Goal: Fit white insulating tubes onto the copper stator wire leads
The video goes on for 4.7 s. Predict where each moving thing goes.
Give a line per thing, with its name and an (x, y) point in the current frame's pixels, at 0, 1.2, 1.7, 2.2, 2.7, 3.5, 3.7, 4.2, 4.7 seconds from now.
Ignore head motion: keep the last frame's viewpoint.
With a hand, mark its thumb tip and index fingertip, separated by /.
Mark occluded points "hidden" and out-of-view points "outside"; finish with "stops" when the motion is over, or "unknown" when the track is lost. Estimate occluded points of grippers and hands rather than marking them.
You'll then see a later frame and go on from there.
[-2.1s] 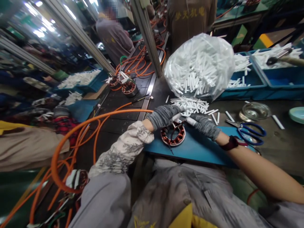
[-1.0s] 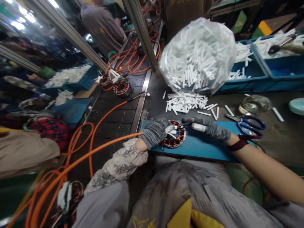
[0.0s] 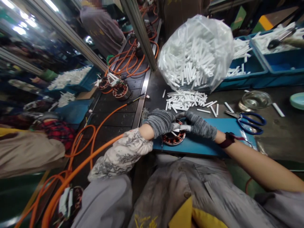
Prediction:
copper-wound stator with orange cable: (173, 132) (173, 134) (173, 132) (173, 132) (174, 133) (165, 126) stops
white insulating tube: (204, 111) (204, 111) (204, 111) (204, 111) (204, 111) (204, 111) (204, 111) (199, 111) (191, 130)
left hand: (178, 125)/(169, 124) (171, 119)/(171, 114) (170, 127)/(172, 126) (172, 132)/(175, 129) (183, 130)/(182, 124) (155, 140)/(159, 127) (160, 141)/(166, 135) (170, 138)/(170, 133) (170, 138)/(170, 132)
right hand: (178, 128)/(173, 121) (183, 131)/(176, 128) (181, 131)/(175, 131) (175, 133)/(176, 133) (185, 135)/(186, 131) (169, 133)/(174, 142) (176, 138)/(182, 147) (199, 113)/(201, 113) (194, 132)/(189, 129)

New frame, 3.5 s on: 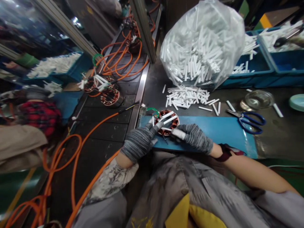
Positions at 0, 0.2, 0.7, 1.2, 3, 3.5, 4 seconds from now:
copper-wound stator with orange cable: (167, 124) (166, 124) (165, 124) (164, 123) (78, 153) (64, 170) (64, 170)
copper-wound stator with orange cable: (110, 97) (110, 97) (110, 97) (110, 97) (110, 97) (133, 113) (148, 124)
white insulating tube: (205, 109) (205, 109) (202, 110) (195, 129) hidden hidden hidden
left hand: (155, 138)/(159, 125) (160, 139)/(166, 133) (171, 136)/(170, 131) (171, 136)/(170, 130) (86, 162)/(81, 149) unknown
right hand: (171, 132)/(176, 141) (178, 137)/(183, 146) (202, 112)/(203, 112) (197, 131)/(192, 128) unknown

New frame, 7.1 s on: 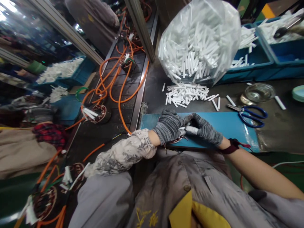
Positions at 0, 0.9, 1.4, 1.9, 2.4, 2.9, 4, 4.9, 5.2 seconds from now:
copper-wound stator with orange cable: (175, 134) (175, 130) (176, 130) (178, 131) (181, 131) (178, 130) (165, 121) stops
white insulating tube: (215, 105) (215, 105) (215, 105) (215, 105) (215, 105) (215, 105) (192, 131) (191, 128) (189, 129)
left hand: (183, 133)/(181, 123) (175, 132)/(178, 126) (175, 129)/(179, 122) (179, 136)/(185, 125) (185, 136)/(186, 124) (166, 145)/(175, 127) (172, 131)/(170, 125) stops
right hand: (186, 127)/(185, 122) (182, 132)/(176, 131) (178, 133)/(176, 133) unknown

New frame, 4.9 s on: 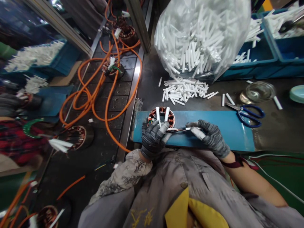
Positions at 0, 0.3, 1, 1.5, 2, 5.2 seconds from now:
copper-wound stator with orange cable: (162, 119) (162, 119) (161, 119) (162, 119) (162, 119) outside
white insulating tube: (190, 129) (188, 130) (186, 134) (194, 145) hidden hidden
left hand: (169, 131)/(168, 124) (168, 131)/(168, 125) (168, 131)/(169, 125) (168, 132)/(169, 124) (169, 131)/(169, 124) (219, 144)/(232, 131)
right hand: (191, 128)/(186, 126) (189, 131)/(183, 129) (185, 134)/(181, 129) (189, 139)/(185, 136) (196, 123)/(192, 116) unknown

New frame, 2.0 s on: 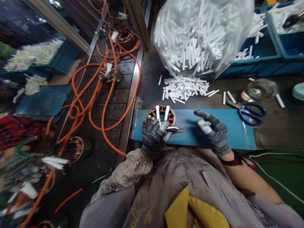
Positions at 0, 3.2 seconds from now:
copper-wound stator with orange cable: (162, 118) outside
left hand: (169, 130)/(169, 123) (219, 142)/(233, 130)

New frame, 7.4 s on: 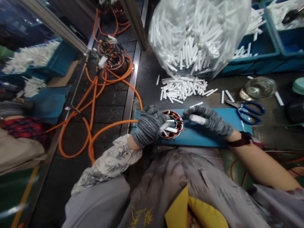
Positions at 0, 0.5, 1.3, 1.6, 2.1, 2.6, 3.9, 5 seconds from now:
left hand: (170, 121)/(168, 120) (168, 117)/(167, 116) (173, 122)/(172, 119) (174, 119)/(173, 119) (173, 122)/(172, 122) (170, 124)/(167, 124) (173, 128)/(177, 119) (172, 120)/(176, 117)
right hand: (187, 119)/(184, 119) (177, 122)/(172, 116) (182, 118)/(184, 121) (181, 119)/(186, 121) (189, 124)/(178, 118) (171, 124)/(171, 121) (179, 123)/(186, 131) unknown

